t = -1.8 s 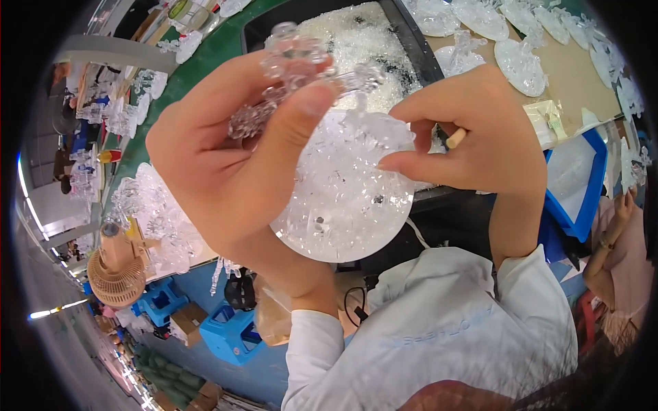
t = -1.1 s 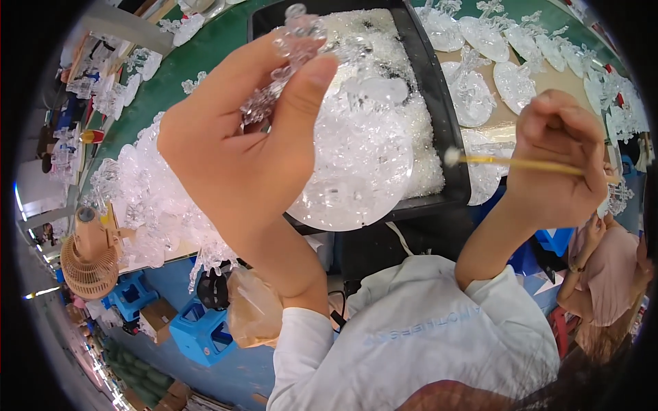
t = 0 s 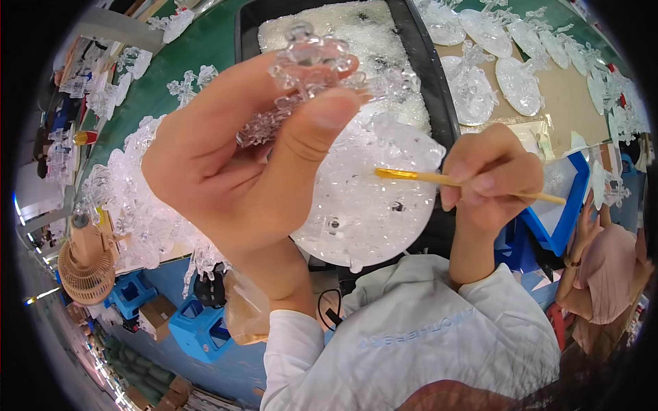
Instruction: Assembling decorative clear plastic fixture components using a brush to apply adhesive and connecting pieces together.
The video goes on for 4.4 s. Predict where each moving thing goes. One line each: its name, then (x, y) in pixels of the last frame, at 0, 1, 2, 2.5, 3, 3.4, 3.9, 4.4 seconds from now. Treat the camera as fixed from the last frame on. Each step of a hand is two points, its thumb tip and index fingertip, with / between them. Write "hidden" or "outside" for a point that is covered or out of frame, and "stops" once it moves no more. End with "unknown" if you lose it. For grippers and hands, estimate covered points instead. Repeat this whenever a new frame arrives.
clear plastic cross ornament with round base: (350, 159) (344, 149) (342, 149) (359, 168) (338, 188) (347, 200) (356, 200) (347, 204)
small wooden-handled brush: (463, 183) (481, 172) (486, 198) (484, 208) (479, 177) (463, 186) (461, 192) (464, 192)
left hand: (351, 91)/(310, 60) (322, 71)/(291, 55) (260, 180)/(234, 159) (325, 309)/(306, 273) (349, 275)/(334, 276) (349, 281)/(340, 282) (356, 272)/(353, 281) (353, 274)/(353, 280)
right hand: (484, 186)/(489, 181) (500, 171)/(508, 171) (483, 214)/(507, 210) (470, 236)/(503, 228) (487, 193)/(494, 190) (491, 193)/(486, 193) (488, 199)/(480, 202) (492, 201)/(485, 205)

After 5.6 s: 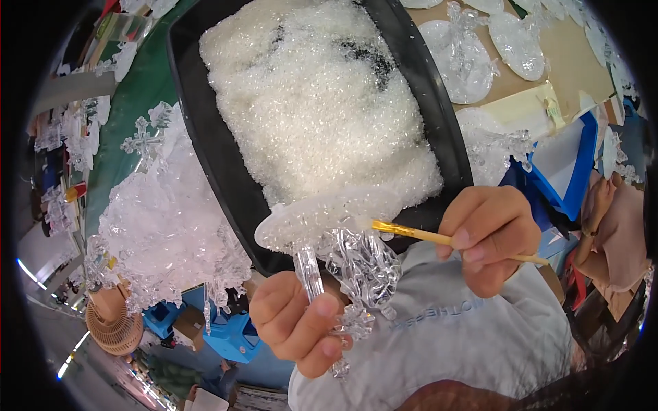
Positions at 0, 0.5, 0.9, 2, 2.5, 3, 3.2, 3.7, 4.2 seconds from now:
clear plastic cross ornament with round base: (334, 247) (326, 249) (325, 251) (335, 253) (340, 249) (342, 254) (342, 254) (325, 248) (268, 235)
small wooden-handled brush: (454, 241) (459, 247) (461, 251) (457, 255) (417, 274) (453, 256) (446, 264) (469, 243) (379, 252)
left hand: (349, 339)/(331, 335) (340, 345)/(322, 334) (337, 340)/(316, 345) (346, 327)/(326, 344) (352, 324)/(354, 337) (353, 330)/(355, 342) (353, 331)/(355, 341) (346, 318)/(334, 325) (212, 276)/(211, 252)
right hand: (486, 258)/(479, 254) (475, 264)/(474, 260) (466, 268)/(470, 263) (467, 274)/(478, 265) (416, 314)/(440, 292) (476, 300)/(481, 276) (469, 303)/(475, 280) (493, 308)/(501, 277) (397, 270)/(404, 280)

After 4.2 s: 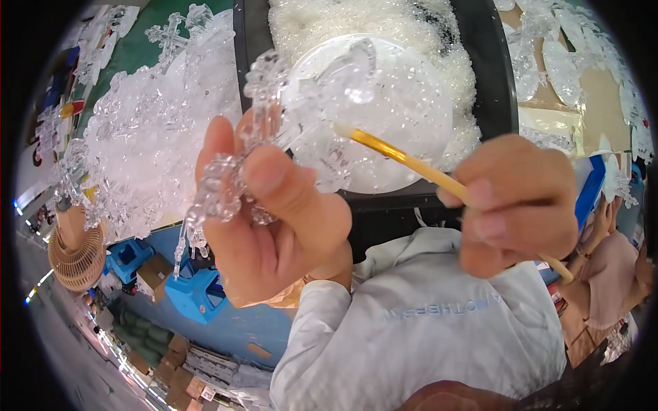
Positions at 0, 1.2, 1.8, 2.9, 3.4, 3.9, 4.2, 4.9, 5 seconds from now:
clear plastic cross ornament with round base: (329, 128) (333, 139) (335, 139) (332, 141) (330, 147) (337, 144) (334, 143) (330, 137) (325, 139)
small wooden-handled brush: (452, 188) (421, 175) (436, 189) (426, 178) (413, 188) (412, 196) (406, 184) (428, 181) (425, 181)
left hand: (236, 155)/(227, 146) (218, 168)/(222, 158) (228, 158)/(210, 156) (234, 156)/(216, 150) (248, 153)/(226, 148) (243, 140)/(235, 135) (228, 142)/(227, 141) (214, 145)/(209, 134) (209, 145)/(206, 134)
right hand: (461, 218)/(484, 221) (414, 206)/(440, 204) (422, 215)/(453, 212) (435, 189)/(449, 201) (420, 202)/(430, 232) (414, 206)/(427, 244) (404, 207)/(423, 220) (419, 184)/(424, 181) (418, 191)/(415, 188)

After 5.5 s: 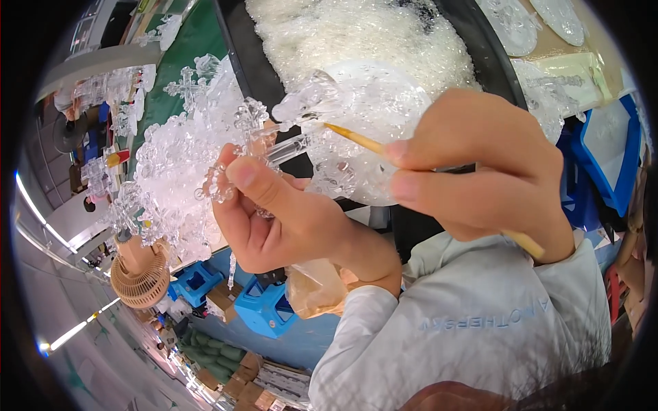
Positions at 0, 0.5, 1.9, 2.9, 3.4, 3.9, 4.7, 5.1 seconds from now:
clear plastic cross ornament with round base: (324, 139) (322, 140) (319, 145) (323, 143) (320, 140) (325, 140) (324, 143) (351, 147)
small wooden-handled brush: (416, 166) (407, 163) (424, 152) (459, 167) (477, 184) (484, 177) (477, 45) (455, 65)
left hand: (223, 163)/(241, 162) (224, 164)/(237, 162) (235, 175)/(235, 170) (257, 199)/(249, 184) (260, 200)/(254, 185) (249, 202)/(246, 186) (276, 189)/(253, 169) (271, 175)/(251, 159)
right hand: (417, 192)/(406, 187) (415, 189)/(406, 191) (420, 170)/(418, 166) (453, 199)/(493, 205) (465, 206)/(505, 227) (485, 209)/(509, 227) (464, 95)/(432, 52) (449, 118)/(407, 72)

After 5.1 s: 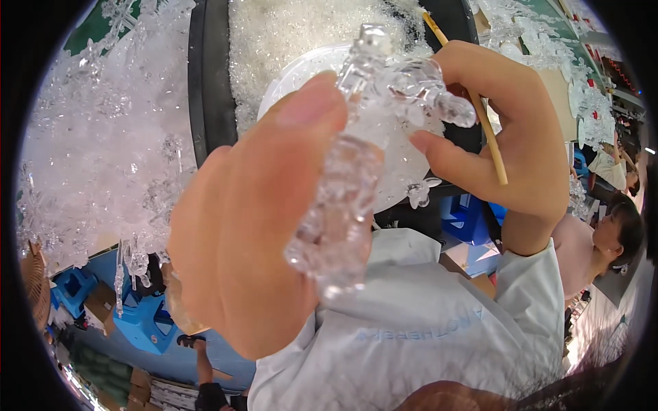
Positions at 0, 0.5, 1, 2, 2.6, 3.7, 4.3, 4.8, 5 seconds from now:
clear plastic cross ornament with round base: (370, 139) (414, 134) (392, 124) (377, 123) (376, 128) (378, 137) (380, 138) (379, 126) (383, 121)
small wooden-handled brush: (475, 98) (488, 121) (467, 109) (476, 104) (433, 90) (468, 103) (458, 127) (453, 122) (451, 127)
left hand: (304, 143)/(232, 107) (337, 117)/(290, 90) (324, 114)/(278, 80) (359, 135)/(293, 88) (353, 121)/(282, 82) (340, 126)/(292, 85) (356, 115)/(319, 80) (337, 116)/(312, 78) (332, 107)/(309, 72)
right hand: (439, 138)/(428, 82) (449, 150)/(422, 75) (433, 138)/(430, 93) (456, 168)/(443, 142) (423, 157)/(423, 137) (443, 159)/(420, 134) (439, 197)/(400, 158) (439, 199)/(401, 158) (437, 193)/(395, 159)

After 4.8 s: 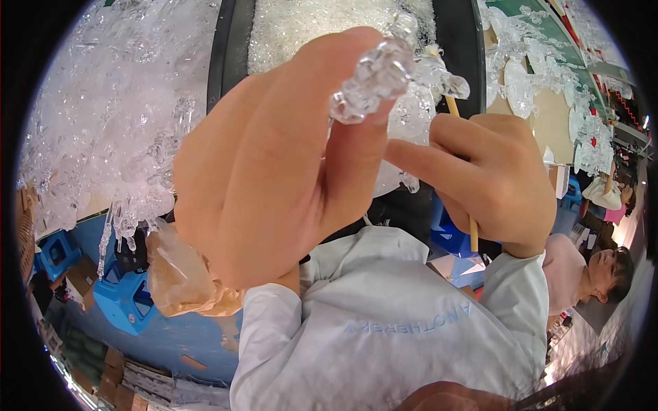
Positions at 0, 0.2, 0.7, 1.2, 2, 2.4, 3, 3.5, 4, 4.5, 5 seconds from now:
clear plastic cross ornament with round base: (396, 98) (397, 98) (397, 118) (360, 193) (361, 193) (343, 205) (380, 133) (377, 116) (373, 118) (373, 117) (372, 112)
small wooden-handled brush: (456, 118) (454, 123) (476, 137) (450, 161) (438, 142) (447, 125) (479, 191) (485, 171) (513, 153) (497, 193) (482, 183)
left hand: (359, 85)/(344, 48) (354, 79)/(339, 47) (360, 48)/(343, 14) (366, 24)/(352, 22) (381, 38)/(357, 52) (389, 67)/(372, 33) (334, 36)/(322, 8) (305, 67)/(294, 32) (306, 61)/(294, 22) (288, 116)/(244, 69) (270, 119)/(228, 86)
right hand: (437, 190)/(405, 146) (435, 185)/(399, 146) (429, 147)/(432, 131) (415, 125)/(403, 111) (442, 100)/(446, 98) (429, 90)/(413, 78) (594, 251)/(481, 146) (587, 222)/(490, 167) (562, 184)/(530, 162) (500, 203)/(505, 197) (483, 184)/(481, 180)

